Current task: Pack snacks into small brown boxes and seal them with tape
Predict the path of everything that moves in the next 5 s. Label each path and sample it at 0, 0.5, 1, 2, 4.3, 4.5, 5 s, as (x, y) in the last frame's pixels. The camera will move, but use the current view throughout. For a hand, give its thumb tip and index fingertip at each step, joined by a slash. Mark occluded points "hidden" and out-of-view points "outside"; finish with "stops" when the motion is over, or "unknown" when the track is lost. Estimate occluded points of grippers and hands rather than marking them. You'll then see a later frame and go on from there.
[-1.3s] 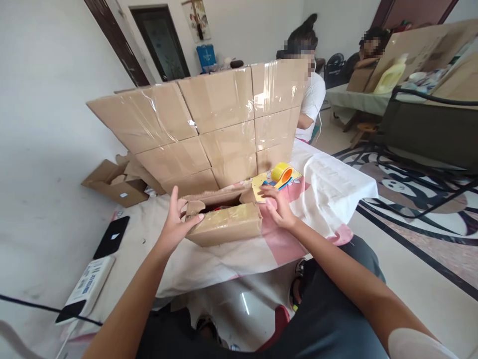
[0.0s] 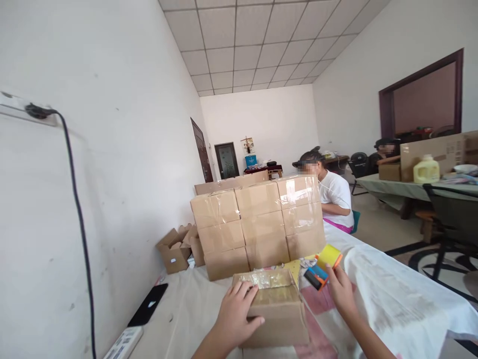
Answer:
small brown box with taped flaps: (270, 307) (260, 299) stops
orange tape dispenser with yellow roll: (324, 267) (301, 287) (292, 289) (309, 275) hidden (329, 278) (329, 278)
strip of clear tape: hidden hidden hidden (296, 328) (286, 336) (285, 322) (286, 336)
left hand: (265, 322)/(261, 288) (283, 302)/(288, 304) (287, 301)/(290, 315) (292, 337)/(290, 358) (285, 354)/(286, 355) (274, 343)/(277, 343) (282, 352)/(282, 337)
right hand: (326, 263)/(326, 273) (312, 292)/(304, 273) (298, 290)/(288, 286) (311, 259)/(316, 276) unknown

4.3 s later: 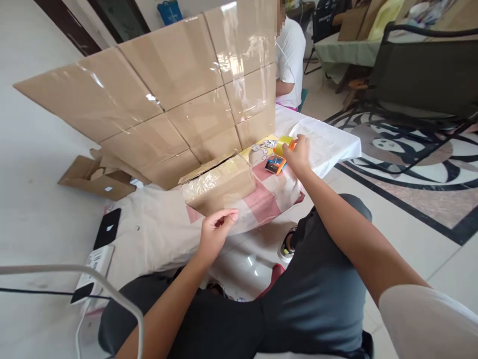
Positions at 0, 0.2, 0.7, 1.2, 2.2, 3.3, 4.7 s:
strip of clear tape: (238, 204) (236, 197) (236, 206) (203, 192) (202, 167) (199, 172) (203, 170)
left hand: (237, 215)/(238, 214) (226, 214)/(230, 212) (234, 215)/(235, 205) (207, 202)/(195, 177) (209, 201)/(199, 179) (209, 202)/(195, 176) (211, 202)/(203, 179)

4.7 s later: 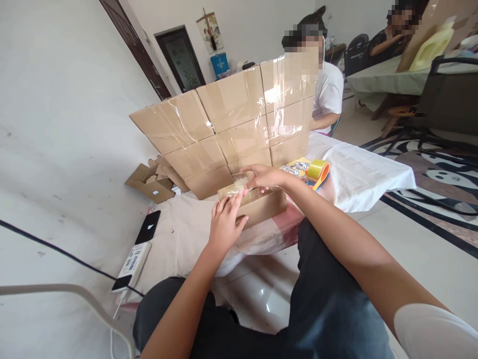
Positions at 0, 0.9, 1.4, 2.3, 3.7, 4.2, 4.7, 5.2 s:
strip of clear tape: (241, 184) (243, 183) (244, 183) (247, 189) (247, 193) (246, 196) (247, 185) hidden
left hand: (244, 216)/(241, 193) (245, 215)/(243, 194) (244, 216)/(252, 203) (245, 218)/(253, 204) (246, 219)/(249, 209) (247, 219)/(250, 209) (248, 220)/(252, 210) (249, 222)/(257, 213)
right hand: (248, 190)/(240, 172) (250, 190)/(243, 168) (249, 190)/(243, 166) (250, 190)/(242, 164) (248, 196)/(256, 194) (247, 193)/(250, 191) (245, 176)/(248, 163) (254, 152)/(255, 148)

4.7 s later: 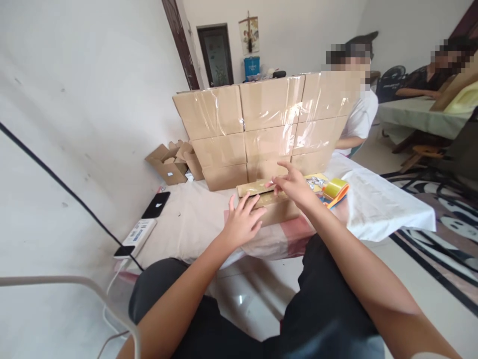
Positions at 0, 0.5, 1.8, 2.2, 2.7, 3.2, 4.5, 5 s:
small brown box with taped flaps: (269, 202) (276, 199) (268, 195) (269, 196) (255, 191) (259, 185) (262, 187) (265, 185)
left hand: (260, 221)/(265, 212) (261, 224)/(270, 216) (261, 219)/(269, 212) (261, 221)/(266, 212) (246, 203)/(248, 187) (251, 195)/(248, 174) (253, 209)/(263, 206) (259, 235)/(265, 226)
right hand: (269, 178)/(273, 167) (288, 157)/(290, 153) (261, 200)/(264, 201) (254, 156)/(254, 159) (239, 163)/(240, 163) (259, 196)/(262, 192) unknown

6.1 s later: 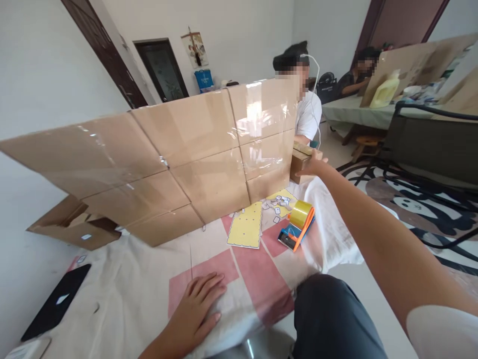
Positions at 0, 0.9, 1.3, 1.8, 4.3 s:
small brown box with tabbed flaps: (78, 225) (77, 222) (39, 227) outside hidden
green and white drink carton: (120, 230) (120, 230) (120, 230) hidden (8, 252)
left hand: (216, 314)/(227, 291) (83, 241)/(62, 239) (43, 246)/(13, 253) unknown
right hand: (297, 170)/(313, 155) (98, 233)/(101, 221) (71, 249)/(70, 238) outside unknown

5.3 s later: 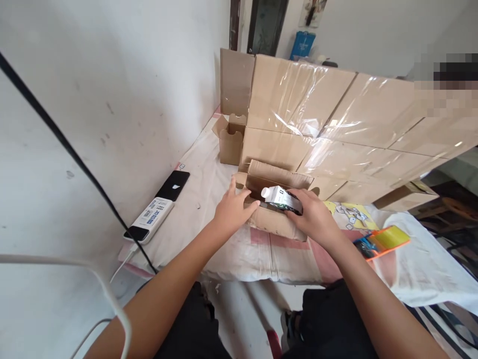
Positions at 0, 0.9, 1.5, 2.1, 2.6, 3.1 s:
small brown box with tabbed flaps: (276, 202) (306, 237) (299, 233) (292, 217) (292, 226) (294, 222)
green and white drink carton: (282, 199) (286, 222) (279, 223) (299, 225) stops
left hand: (260, 200)/(252, 193) (257, 225)/(267, 216) (254, 225)/(262, 213) (260, 209)/(253, 182) (264, 216)/(253, 184) (261, 209)/(261, 184)
right hand: (288, 208)/(286, 190) (304, 234)/(293, 224) (290, 227)/(279, 213) (344, 196)/(323, 192) (322, 224)/(307, 203) (320, 231)/(310, 207)

